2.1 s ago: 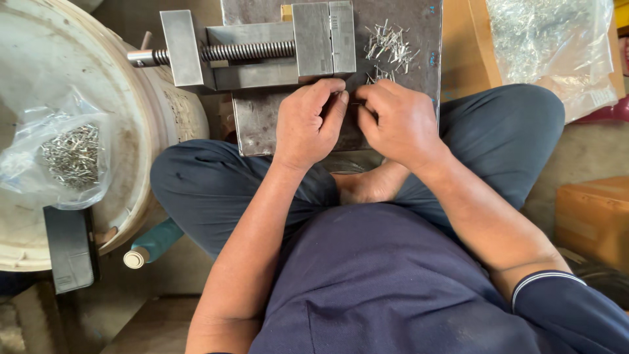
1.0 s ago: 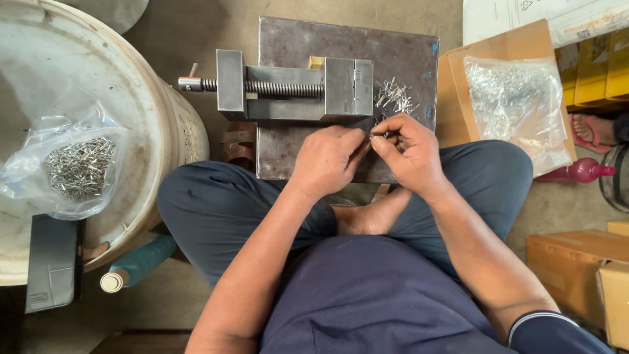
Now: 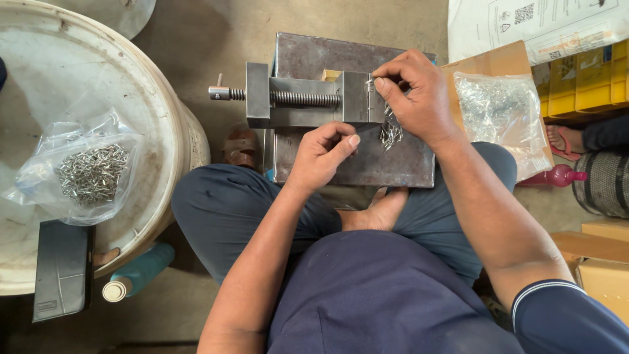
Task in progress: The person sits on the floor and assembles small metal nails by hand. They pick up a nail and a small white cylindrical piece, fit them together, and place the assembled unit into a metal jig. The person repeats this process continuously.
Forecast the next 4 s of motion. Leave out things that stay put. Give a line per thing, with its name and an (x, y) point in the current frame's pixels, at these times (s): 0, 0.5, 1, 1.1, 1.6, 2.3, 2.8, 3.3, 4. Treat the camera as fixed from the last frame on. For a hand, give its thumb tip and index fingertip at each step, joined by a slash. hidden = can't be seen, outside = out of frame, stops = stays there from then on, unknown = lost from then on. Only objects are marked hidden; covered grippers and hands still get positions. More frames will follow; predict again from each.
small metal nail: hidden hidden (416, 122) (419, 121) (423, 125) (380, 142) (388, 77) hidden hidden
left hand: (355, 140)/(356, 140) (356, 134)/(357, 135) (363, 135)/(362, 134) (365, 137)/(363, 135) (376, 146)/(373, 136) (374, 147)/(370, 157) (377, 146)/(373, 149) (374, 142)/(370, 143) (372, 143)/(366, 144)
right hand: (378, 81)/(380, 75) (417, 129)/(417, 123) (422, 125)/(423, 120) (423, 125)/(424, 119) (426, 130)/(429, 131) (390, 139)/(395, 136) (393, 77)/(398, 74) (410, 81)/(408, 74) (411, 135)/(412, 129)

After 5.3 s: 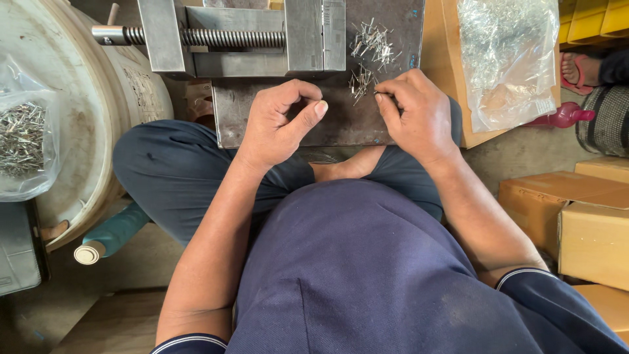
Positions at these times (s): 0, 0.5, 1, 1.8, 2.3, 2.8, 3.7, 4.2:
small metal nail: (374, 92) (379, 90) (363, 106) (346, 31) (336, 12) hidden hidden hidden
small metal nail: hidden hidden hidden hidden hidden hidden (373, 85) (363, 104)
left hand: (324, 105)/(319, 104) (324, 105)/(319, 104) (334, 114)/(332, 92) (326, 103)/(327, 101) (324, 102)/(325, 101) (320, 99)/(321, 96) (317, 100)/(316, 101) (335, 116)/(335, 93)
right hand: (380, 95)/(382, 89) (385, 96)/(383, 85) (372, 105)/(371, 104) (357, 31)/(364, 24) (342, 11)/(349, 6) (377, 23)/(378, 12) (378, 88)/(382, 83) (374, 103)/(373, 105)

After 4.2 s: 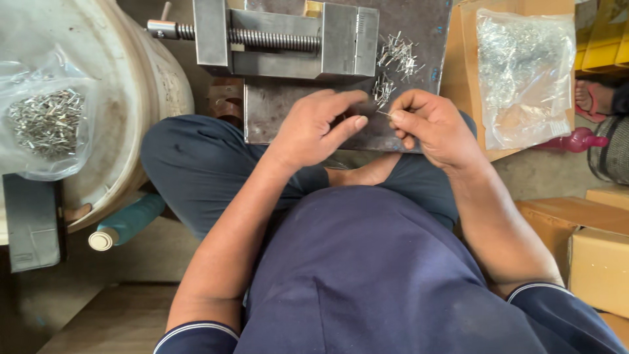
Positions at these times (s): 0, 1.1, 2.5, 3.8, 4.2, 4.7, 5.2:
small metal nail: (384, 113) (369, 42) hidden hidden hidden hidden hidden
small metal nail: hidden hidden (383, 105) (362, 111) (371, 96) (373, 41) (375, 37)
left hand: (360, 122)/(361, 100) (358, 113)/(353, 111) (350, 111)/(346, 107) (359, 116)/(357, 125) (359, 116)/(359, 122) (359, 114)/(356, 116) (361, 115)/(358, 116)
right hand: (395, 113)/(393, 115) (378, 39)/(384, 37) (389, 110)/(391, 101) (368, 118)/(370, 109) (380, 95)/(386, 90) (381, 43)/(385, 39) (383, 37)/(387, 32)

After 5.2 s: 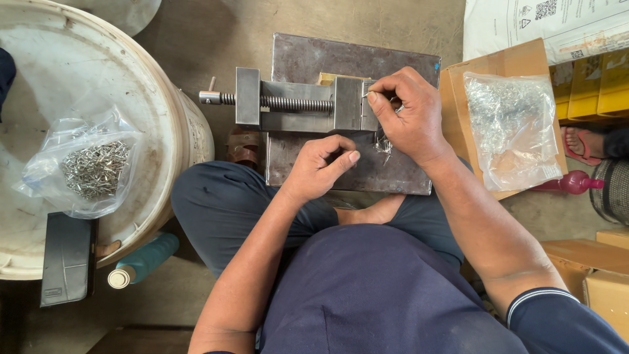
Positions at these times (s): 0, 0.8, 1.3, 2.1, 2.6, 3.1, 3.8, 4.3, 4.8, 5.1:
small metal nail: hidden hidden hidden (386, 154) (379, 147) (363, 155) (357, 146) (355, 159) (367, 102) (365, 103)
left hand: (357, 156)/(354, 156) (356, 157)/(354, 157) (354, 155)/(352, 156) (353, 153)/(349, 154) (357, 155)/(351, 152) (364, 160)/(360, 153) (354, 150)/(351, 157) (348, 155)/(347, 167) (352, 156)/(351, 160) (355, 155)/(353, 158)
right hand: (372, 94)/(375, 91) (371, 92)/(374, 89) (369, 98)/(370, 88) (392, 158)/(395, 151) (383, 149)/(388, 147) (368, 157)/(370, 151) (363, 161)/(368, 151) (360, 162)/(365, 155) (374, 101)/(377, 95) (371, 102)/(372, 96)

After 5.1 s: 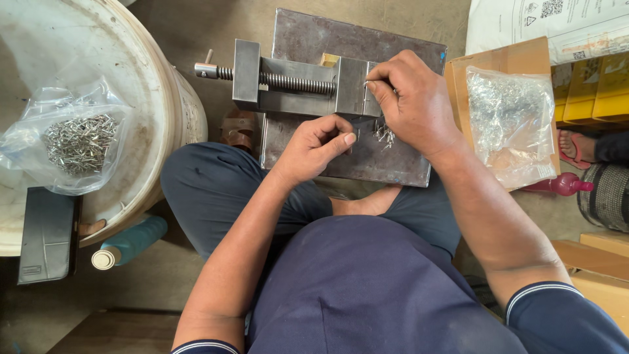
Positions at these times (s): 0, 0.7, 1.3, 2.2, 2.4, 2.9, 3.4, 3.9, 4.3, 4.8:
small metal nail: hidden (357, 132) (360, 140) (371, 79) (371, 78) (368, 81) hidden hidden hidden hidden
left hand: (352, 138)/(350, 142) (348, 136)/(347, 140) (360, 150)/(357, 145) (359, 148)/(356, 140) stops
right hand: (372, 82)/(374, 76) (361, 131)/(365, 129) (365, 135)/(373, 136) (378, 79)/(383, 76) (378, 77)/(383, 76) (378, 82)/(379, 77) (396, 136)/(397, 131) (392, 141)/(397, 137) (394, 136)/(399, 134) (390, 144)/(389, 139)

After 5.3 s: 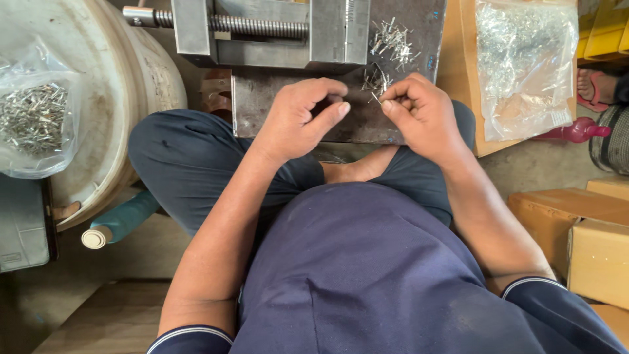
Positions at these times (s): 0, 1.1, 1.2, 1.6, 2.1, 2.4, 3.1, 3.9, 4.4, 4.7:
small metal nail: (376, 98) (358, 26) (359, 28) hidden hidden hidden hidden hidden hidden hidden
small metal nail: hidden hidden hidden hidden (383, 96) (378, 95) (360, 110) (364, 31) (363, 31) (361, 27)
left hand: (346, 107)/(343, 91) (348, 108)/(342, 109) (347, 108)/(342, 109) (344, 105)/(340, 103) (346, 105)/(340, 102) (346, 104)/(342, 102) (360, 119)/(348, 118) (355, 114)/(352, 100) stops
right hand: (383, 105)/(385, 99) (365, 27)/(371, 21) (366, 27)/(369, 21) (396, 59)/(398, 51) (387, 99)/(393, 91) (383, 97)/(388, 93) (366, 108)/(371, 103) (374, 31)/(379, 26) (371, 31)/(378, 25) (371, 28)/(372, 20)

